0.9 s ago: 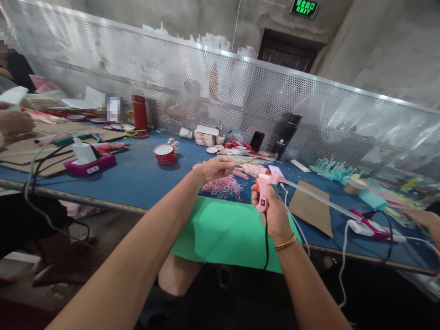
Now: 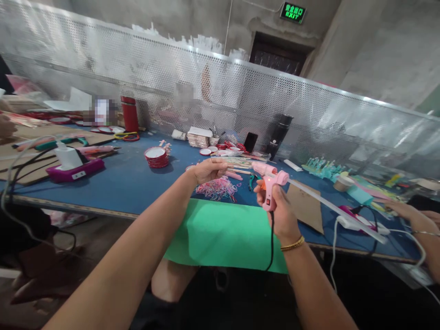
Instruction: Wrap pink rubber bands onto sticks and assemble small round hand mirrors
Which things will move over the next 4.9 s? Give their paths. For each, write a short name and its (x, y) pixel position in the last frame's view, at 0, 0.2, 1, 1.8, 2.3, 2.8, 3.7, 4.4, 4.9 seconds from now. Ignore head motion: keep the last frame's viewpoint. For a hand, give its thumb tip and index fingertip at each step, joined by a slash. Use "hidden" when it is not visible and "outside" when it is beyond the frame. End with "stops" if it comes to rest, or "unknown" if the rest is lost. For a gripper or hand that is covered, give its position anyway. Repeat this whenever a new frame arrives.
pink hot glue gun: (270, 179) (304, 179) (310, 202) stops
small round red-rimmed mirror: hidden hidden (198, 171) (212, 152) (231, 174) (227, 178) stops
thin handle stick: (232, 165) (226, 160) hidden hidden (223, 150) (221, 154) (221, 158) (221, 158) (226, 159)
left hand: (229, 167)/(232, 168) (225, 160)/(226, 162) (196, 132)/(200, 138) (200, 137)/(202, 139) (216, 151)/(219, 151) (219, 154)/(219, 154) (220, 155)/(218, 156) (219, 154)/(219, 156) (218, 150)/(221, 152)
right hand: (277, 186)/(261, 183) (304, 190)/(303, 186) (256, 176)/(258, 169) (208, 160)/(215, 155) (226, 183)/(230, 163) (224, 187)/(226, 166) (224, 188)/(224, 167) (223, 188)/(225, 167) (224, 185)/(229, 165)

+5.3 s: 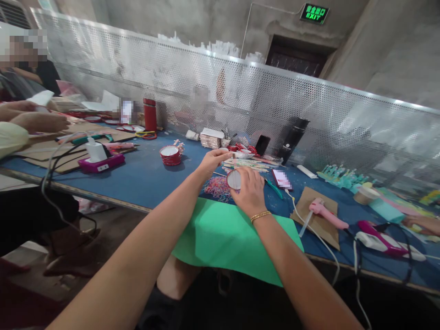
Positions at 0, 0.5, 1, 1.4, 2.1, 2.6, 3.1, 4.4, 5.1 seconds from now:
small round red-rimmed mirror: (234, 181) (234, 181) (242, 176) (246, 175) (247, 171) (244, 169) (170, 143) (171, 150) (172, 151)
thin handle stick: (234, 161) (234, 162) (245, 160) (248, 159) (253, 158) (250, 157) (175, 131) hidden hidden
left hand: (232, 155)/(231, 156) (235, 157)/(230, 160) (239, 160)/(237, 159) (245, 175)/(242, 175) (246, 177)/(246, 162) (244, 179)/(246, 160) (176, 151)/(169, 135) (179, 156)/(169, 141) (179, 160)/(165, 139)
right hand: (232, 187)/(236, 169) (231, 187)/(234, 169) (240, 182)/(247, 166) (242, 179)/(251, 164) (254, 175)/(251, 184) (250, 172)/(249, 178) (250, 176)/(250, 174) stops

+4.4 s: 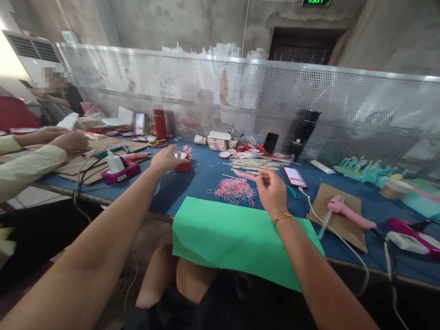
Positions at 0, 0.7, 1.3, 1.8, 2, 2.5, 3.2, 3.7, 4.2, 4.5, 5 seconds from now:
thin handle stick: (230, 176) (230, 176) (230, 176) (230, 176) (230, 176) (230, 176) (230, 176) (230, 176) (230, 176) (232, 174) (226, 166)
left hand: (189, 161)/(179, 147) (189, 165)/(174, 145) (190, 168)/(171, 142) (189, 168)/(172, 142) (189, 168)/(172, 143) (190, 168)/(171, 143) (179, 146)/(160, 133) (300, 204)/(294, 170) (226, 170)/(227, 168) (222, 172)/(222, 173) (218, 164)/(217, 163)

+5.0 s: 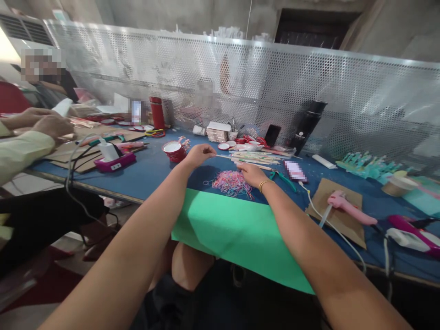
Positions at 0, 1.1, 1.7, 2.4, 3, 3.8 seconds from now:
thin handle stick: (224, 158) (231, 155) (231, 155) (231, 166) stops
left hand: (215, 156)/(214, 155) (222, 156)/(220, 157) (222, 151)/(219, 162) (224, 158)/(221, 166) (228, 161)/(228, 168) (219, 150)/(218, 150)
right hand: (242, 170)/(235, 168) (247, 154)/(246, 166) (249, 156)/(249, 166) (253, 161)/(251, 166) (264, 156)/(261, 159) (260, 158)/(257, 162)

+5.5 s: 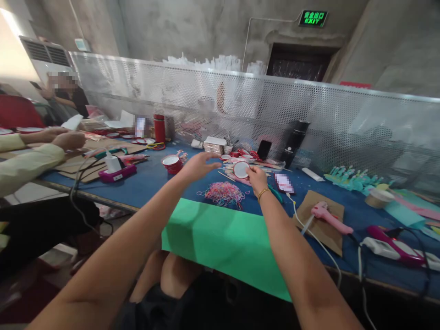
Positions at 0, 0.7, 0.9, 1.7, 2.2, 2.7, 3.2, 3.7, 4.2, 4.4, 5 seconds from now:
small round red-rimmed mirror: (241, 170) (219, 165) (217, 163) (215, 162) (219, 163) (227, 165) (230, 168) (227, 166) (228, 170) (229, 171) (226, 181)
thin handle stick: (226, 176) (226, 176) (226, 175) (226, 173) (228, 176) (232, 174) (235, 173) (235, 172) (235, 172) (239, 167) (236, 172)
left hand: (217, 162)/(218, 158) (215, 164)/(216, 156) (210, 162)/(210, 155) (211, 163)/(214, 153) (213, 165)/(220, 158) (227, 166)/(230, 166) (232, 171)/(231, 170) (230, 169)/(227, 169) (232, 173)/(231, 173) (231, 173)/(231, 173) (234, 176)/(228, 180)
right hand: (245, 167)/(245, 170) (233, 176)/(235, 178) (219, 195)/(220, 177) (235, 176)/(226, 173) (231, 176)/(232, 176) (234, 174)/(234, 173) (235, 171)/(237, 171) (235, 171)/(236, 171) (234, 171)/(234, 172) (240, 164)/(241, 166) (237, 167)/(240, 167)

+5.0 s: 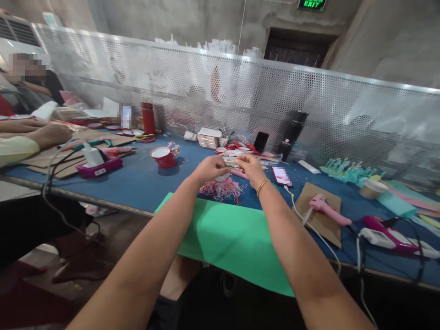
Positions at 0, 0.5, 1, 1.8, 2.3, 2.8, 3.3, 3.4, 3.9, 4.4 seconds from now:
small round red-rimmed mirror: (221, 175) (223, 162) (220, 159) (223, 163) (222, 168) (220, 169) (222, 162) stops
thin handle stick: (232, 165) (230, 171) (228, 170) (231, 169) (231, 166) (232, 163) (233, 165) (233, 165) (225, 170) (228, 166)
left hand: (230, 170)/(224, 174) (222, 162)/(228, 164) (216, 159)/(224, 154) (223, 165)/(228, 162) (227, 170)/(227, 167) (226, 161)/(227, 167) (223, 162)/(227, 161) (222, 161)/(225, 162) (217, 159)/(222, 162) (228, 163)/(228, 160)
right hand: (234, 160)/(236, 160) (231, 174)/(232, 174) (235, 175)/(231, 175) (232, 170)/(233, 171) unknown

